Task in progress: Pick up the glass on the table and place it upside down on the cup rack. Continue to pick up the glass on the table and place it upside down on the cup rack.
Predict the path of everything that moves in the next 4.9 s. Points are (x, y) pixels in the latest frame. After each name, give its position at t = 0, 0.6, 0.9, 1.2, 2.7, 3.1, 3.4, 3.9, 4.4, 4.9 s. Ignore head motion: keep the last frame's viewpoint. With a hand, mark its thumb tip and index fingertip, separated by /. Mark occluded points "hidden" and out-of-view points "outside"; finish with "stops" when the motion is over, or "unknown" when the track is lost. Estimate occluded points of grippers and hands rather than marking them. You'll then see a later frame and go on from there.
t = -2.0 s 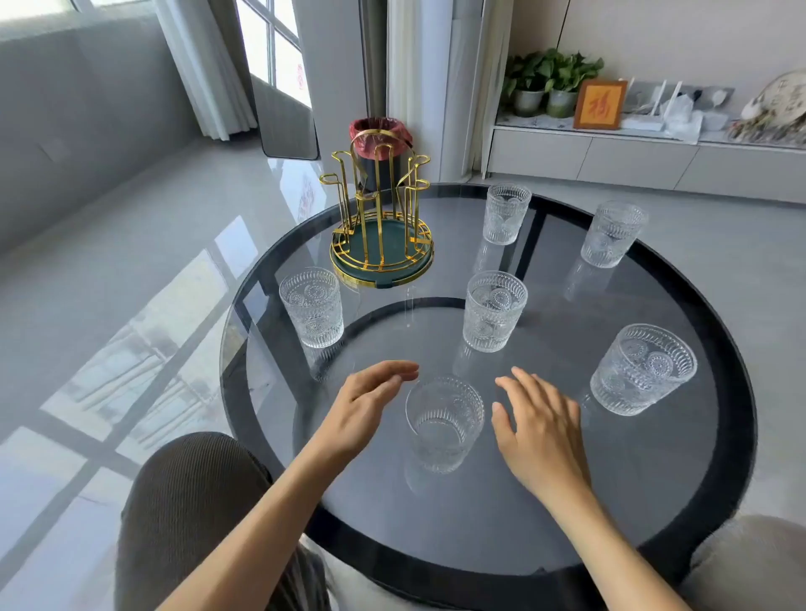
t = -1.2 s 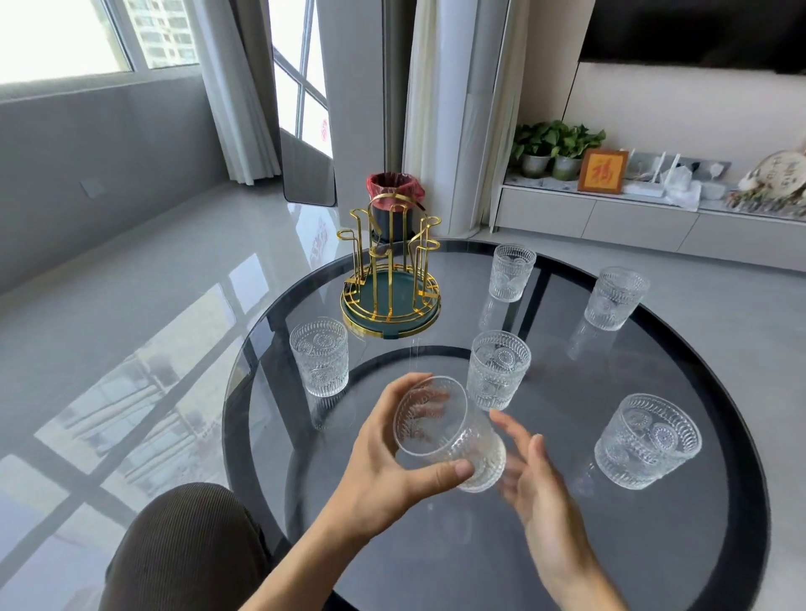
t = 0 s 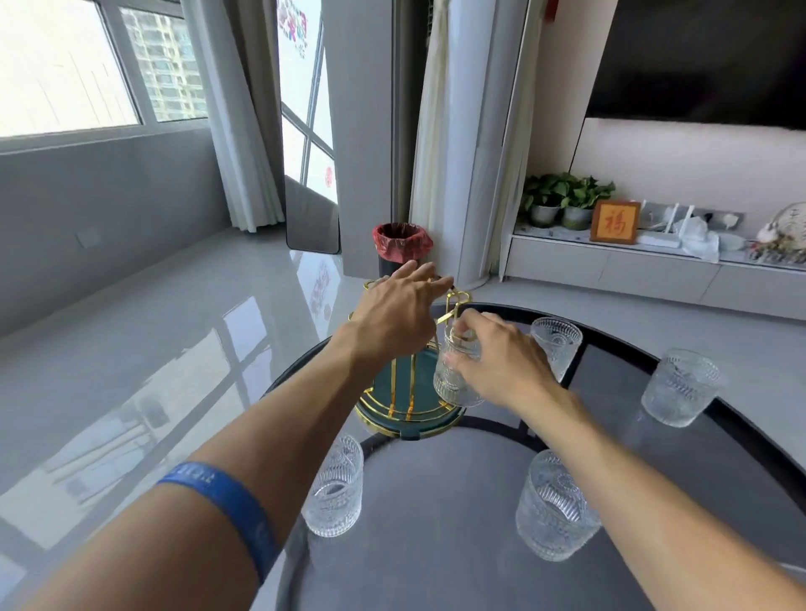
clear ribbed glass: (332, 486) (332, 486) (339, 504) (380, 468) (406, 378) stops
clear ribbed glass: (557, 508) (557, 508) (557, 508) (557, 508) (557, 508) (557, 508) (575, 515) (557, 426) (485, 258) (476, 286)
left hand: (416, 313)/(449, 269) (416, 411)/(394, 346) (372, 521)/(355, 434) (387, 493)/(329, 429) (383, 480)/(356, 423) (591, 558)/(522, 447) (627, 538)/(559, 451) (557, 426)/(532, 362) (433, 295)/(426, 262) (435, 299)/(429, 264)
right hand: (446, 351)/(457, 335) (472, 397)/(470, 349) (421, 471)/(414, 437) (411, 460)/(406, 463) (442, 458)/(454, 397) outside/(585, 599) (634, 576)/(622, 573) (598, 381)/(555, 395) (477, 233)/(504, 219) (463, 288)/(478, 260)

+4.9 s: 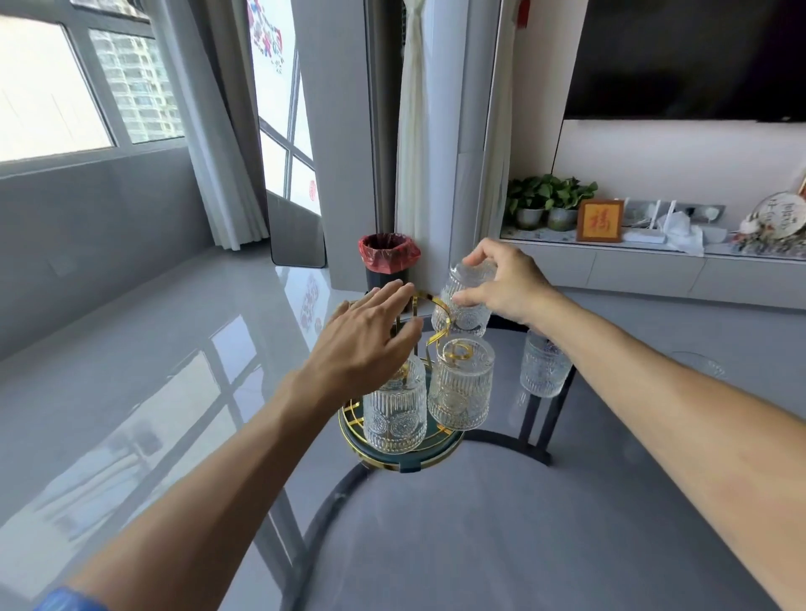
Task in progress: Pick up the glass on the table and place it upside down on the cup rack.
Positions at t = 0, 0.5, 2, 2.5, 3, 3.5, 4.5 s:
clear ribbed glass: (465, 300) (453, 327) (446, 317) stops
clear ribbed glass: hidden hidden outside (331, 366) (317, 344) (343, 370) (341, 375)
left hand: (422, 319)/(414, 280) (410, 321)/(418, 280) (524, 559)/(499, 521) (302, 363)/(286, 324) (341, 337)/(302, 286) (366, 366)/(350, 318) (565, 552)/(528, 478)
right hand: (451, 302)/(465, 272) (465, 333)/(447, 310) (603, 604)/(626, 510) (393, 358)/(443, 287) (393, 308)/(399, 264) (413, 308)/(401, 292) (605, 506)/(624, 459)

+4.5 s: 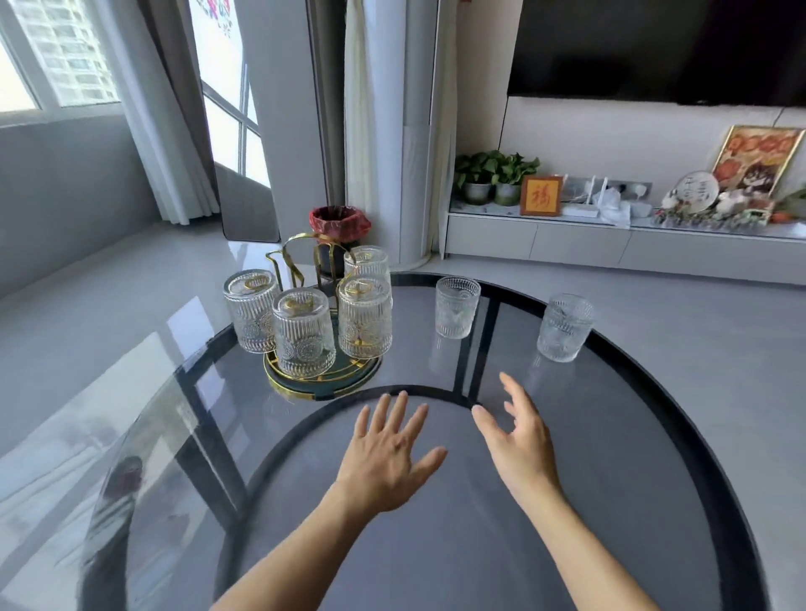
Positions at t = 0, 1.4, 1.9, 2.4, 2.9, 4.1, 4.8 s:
clear ribbed glass: (456, 306) (455, 382) (287, 267) (238, 209) (270, 253) (275, 269) (275, 269)
left hand: (442, 447)/(423, 397) (456, 424)/(426, 368) (266, 289)/(235, 249) (249, 194)/(210, 152) (279, 254)/(268, 212) (448, 427)/(446, 384) (476, 420)/(461, 379)
right hand: (475, 409)/(496, 374) (438, 394)/(439, 375) (370, 268)/(341, 273) (313, 246)/(307, 226) (320, 257)/(306, 227) (485, 385)/(503, 349) (536, 338)/(602, 323)

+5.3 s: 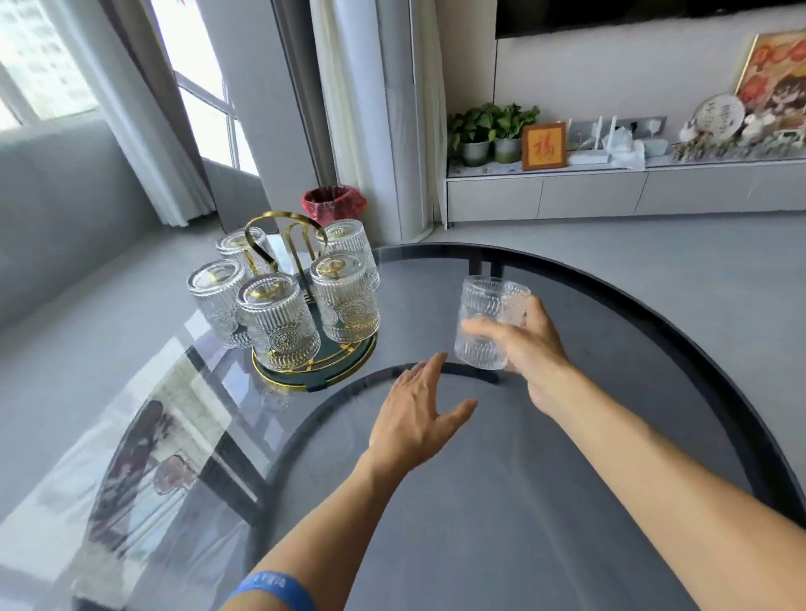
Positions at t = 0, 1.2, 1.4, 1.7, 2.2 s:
clear ribbed glass: (490, 322) (212, 166) (259, 181) (282, 227) (279, 250)
left hand: (474, 399)/(440, 349) (227, 171)/(183, 142) (273, 188)/(240, 158) (288, 217)/(275, 191) (270, 232)/(285, 220)
right hand: (461, 317)/(490, 303) (270, 259)/(267, 205) (265, 264)/(262, 204) (264, 258)/(262, 204) (268, 255)/(259, 205)

